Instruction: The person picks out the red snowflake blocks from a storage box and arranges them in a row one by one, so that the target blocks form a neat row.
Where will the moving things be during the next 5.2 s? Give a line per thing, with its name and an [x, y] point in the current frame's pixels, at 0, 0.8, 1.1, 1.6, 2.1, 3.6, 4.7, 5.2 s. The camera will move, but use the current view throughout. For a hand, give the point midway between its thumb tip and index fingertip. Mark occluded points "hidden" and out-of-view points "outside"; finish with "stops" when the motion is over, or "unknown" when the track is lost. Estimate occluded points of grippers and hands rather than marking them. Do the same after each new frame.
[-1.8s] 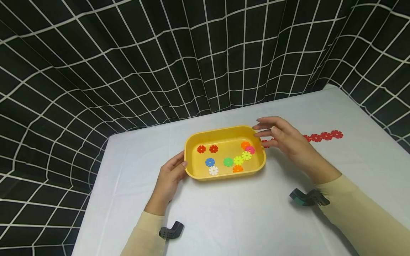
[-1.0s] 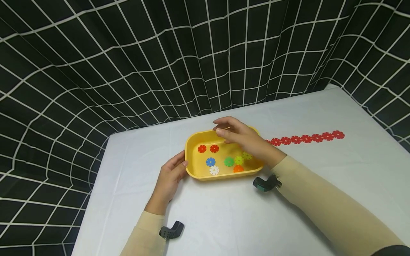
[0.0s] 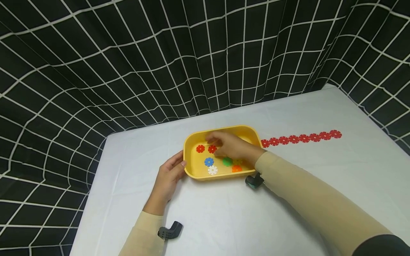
red snowflake block: [212, 149] [213, 152] [212, 151] [211, 148] [212, 143] [241, 131] [310, 123] [334, 120]
right hand: [213, 147] [216, 153] [215, 151] [214, 147] [217, 142] [246, 129] [316, 120] [338, 118]

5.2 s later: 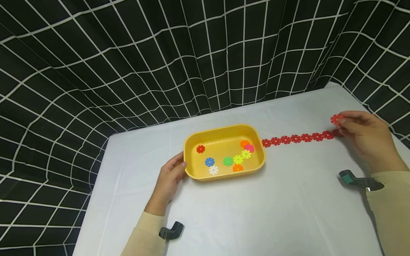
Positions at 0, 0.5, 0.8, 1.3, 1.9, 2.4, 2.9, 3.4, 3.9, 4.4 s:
red snowflake block: [336, 119] [352, 127] [350, 130] stops
right hand: [341, 116] [360, 122] [363, 124] [362, 125] [363, 125] [364, 124] [364, 119] [353, 113] [333, 111] [307, 115]

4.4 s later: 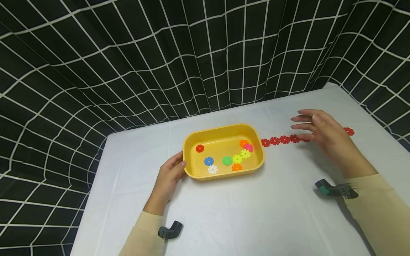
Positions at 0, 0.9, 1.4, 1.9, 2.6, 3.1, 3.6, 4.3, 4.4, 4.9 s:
right hand: [307, 115] [250, 132] [223, 130] [205, 128] [197, 141] [201, 152] [204, 152] [205, 151] [205, 151] [204, 147]

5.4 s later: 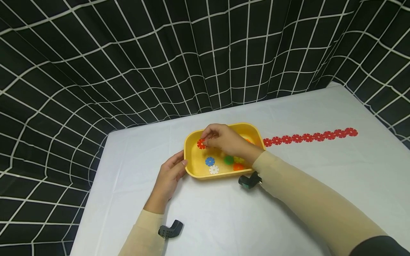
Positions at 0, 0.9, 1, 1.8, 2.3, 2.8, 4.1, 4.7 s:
red snowflake block: [202, 144] [216, 137] [219, 136] [250, 131] [271, 129] [295, 128] [363, 126] hidden
right hand: [206, 140] [221, 134] [225, 133] [256, 128] [278, 126] [302, 126] [373, 120] unknown

